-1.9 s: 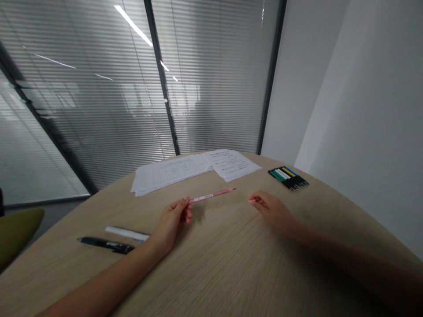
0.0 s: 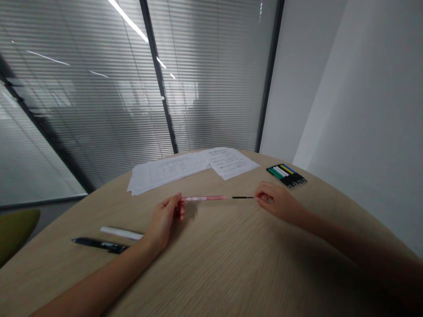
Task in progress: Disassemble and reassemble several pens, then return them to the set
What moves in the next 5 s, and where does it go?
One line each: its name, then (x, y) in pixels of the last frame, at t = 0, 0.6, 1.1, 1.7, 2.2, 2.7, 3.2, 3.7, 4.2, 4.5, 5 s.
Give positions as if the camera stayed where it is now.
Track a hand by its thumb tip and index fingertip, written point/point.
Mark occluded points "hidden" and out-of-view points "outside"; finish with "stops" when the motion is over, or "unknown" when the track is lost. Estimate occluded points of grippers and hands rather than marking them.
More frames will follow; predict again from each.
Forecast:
pink pen barrel: (203, 199) (198, 194) (206, 207) (193, 225) (197, 227) (215, 212) (236, 212) (230, 231) (212, 220) (198, 204) (194, 200)
left hand: (184, 195)/(185, 204) (179, 194)/(180, 203) (188, 196)/(187, 209) (192, 198)/(183, 215) (196, 203)/(188, 219) (193, 192)/(192, 209) (213, 217)/(214, 229) (231, 258)/(234, 261) (205, 220)/(208, 220) (188, 206)/(190, 207) (185, 205)/(186, 206)
right hand: (259, 199)/(259, 202) (258, 205)/(259, 207) (253, 211)/(257, 211) (245, 239)/(231, 229) (244, 242)/(230, 234) (241, 236)/(237, 233) (258, 211)/(255, 210) (254, 210)/(246, 210) (252, 208)/(251, 211) (254, 202)/(253, 206) (253, 205)/(253, 208)

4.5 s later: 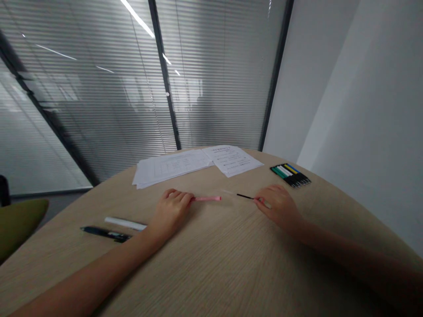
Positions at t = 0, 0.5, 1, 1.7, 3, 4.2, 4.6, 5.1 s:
pink pen barrel: (200, 199) (197, 195) (199, 196) (220, 216) (218, 236) (190, 246) (208, 224) (207, 231)
thin black ink refill: (244, 196) (242, 199) (242, 198) hidden (238, 230) (228, 237) (218, 216) hidden
left hand: (191, 201)/(193, 202) (188, 200)/(189, 201) (188, 199)/(189, 201) (204, 217)/(208, 216) (225, 240)/(234, 228) (224, 242)/(224, 245) (216, 229)/(225, 219) (215, 218)/(224, 217)
right hand: (256, 200)/(255, 203) (256, 203)/(255, 205) (256, 202)/(256, 205) (250, 215)/(248, 216) (247, 227)/(244, 233) (254, 205)/(253, 207) (260, 199)/(255, 198) (263, 201)/(258, 204)

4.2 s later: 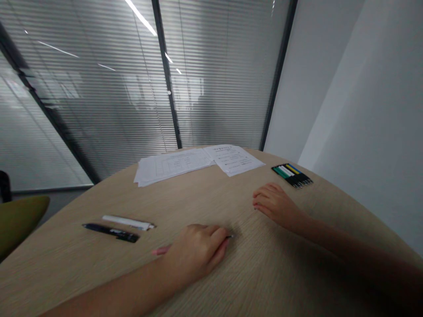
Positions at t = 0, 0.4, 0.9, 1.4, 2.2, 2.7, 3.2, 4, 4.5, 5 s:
pink pen barrel: (192, 244) (211, 223) (211, 229) (233, 243) (234, 259) (234, 258) (242, 267) (242, 265) (240, 261) (240, 261)
thin black ink refill: (231, 236) (221, 215) hidden hidden hidden hidden hidden hidden hidden hidden
pink pen tip cone: hidden hidden (263, 202) (259, 209) (257, 256) (256, 253) (259, 265) (256, 264) (254, 259) (253, 261)
left hand: (226, 241)/(226, 244) (219, 228)/(227, 218) (218, 216)/(227, 215) (238, 240)/(251, 255) (245, 264)/(249, 274) (244, 262)/(252, 269) (247, 269)/(253, 281) (247, 267)/(249, 274) (244, 266)/(249, 271) (242, 266)/(248, 271)
right hand: (256, 204)/(255, 206) (262, 198)/(257, 197) (264, 201)/(259, 204) (261, 210)/(252, 210) (263, 261)/(250, 259) (259, 256)/(249, 253) (261, 265)/(272, 276) (258, 267)/(267, 269) (263, 260)/(263, 271) (263, 259)/(261, 270)

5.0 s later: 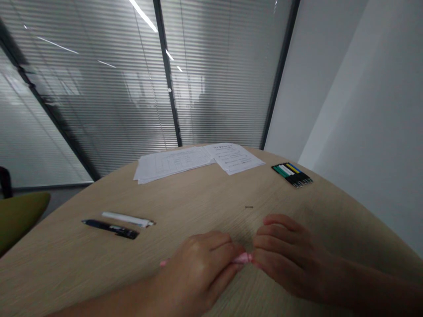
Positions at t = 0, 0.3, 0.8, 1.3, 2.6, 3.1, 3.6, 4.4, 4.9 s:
pink pen barrel: (238, 259) (240, 262) (238, 259) (229, 213) (221, 205) (219, 208) (223, 212) stops
pink pen tip cone: (251, 258) (253, 261) (250, 258) (260, 202) (253, 203) (244, 206) (250, 212) (248, 207) (252, 208)
left hand: (240, 263)/(246, 269) (243, 265)/(247, 269) (242, 264)/(246, 266) (217, 224)/(222, 228) (203, 210)/(207, 206) (204, 211)/(209, 208) (208, 215)/(207, 213) stops
right hand: (261, 257)/(259, 268) (256, 270)/(256, 265) (255, 255)/(255, 267) (259, 204)/(259, 208) (253, 206)/(250, 207) (249, 208)/(245, 208) (251, 207)/(251, 214) (250, 207)/(250, 211) (252, 205)/(251, 211)

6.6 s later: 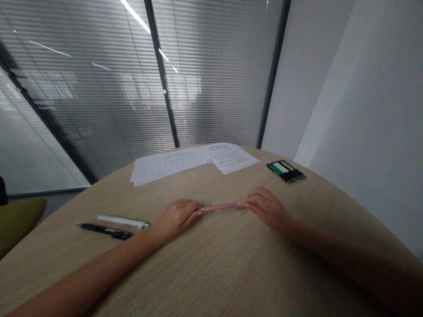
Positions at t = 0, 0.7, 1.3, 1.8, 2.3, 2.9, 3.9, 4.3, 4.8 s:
pink pen barrel: (218, 207) (218, 208) (218, 206) (214, 198) (214, 200) (215, 201) (216, 206) stops
pink pen tip cone: (246, 204) (246, 205) (247, 202) (251, 191) hidden hidden hidden hidden (248, 199)
right hand: (247, 204)/(245, 207) (249, 200)/(252, 213) (247, 202)/(248, 210) (252, 191)/(252, 192) (255, 201)/(253, 202) (248, 204)/(247, 206) (248, 201)/(247, 206) (248, 200)/(244, 198) (249, 201)/(245, 202)

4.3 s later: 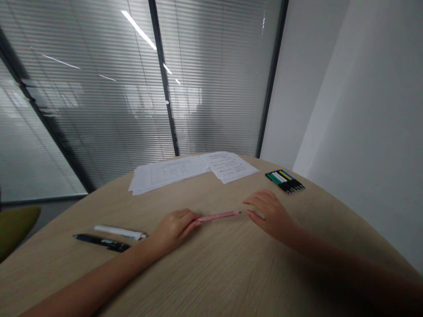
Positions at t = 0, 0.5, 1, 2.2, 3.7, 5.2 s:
pink pen tip cone: hidden (248, 210) (246, 211) (246, 212) (241, 215) (245, 219)
right hand: (247, 210)/(244, 208) (249, 211)/(244, 213) (245, 213)/(243, 211) (245, 213)/(243, 214) (241, 216)/(239, 222) (244, 215)/(247, 226)

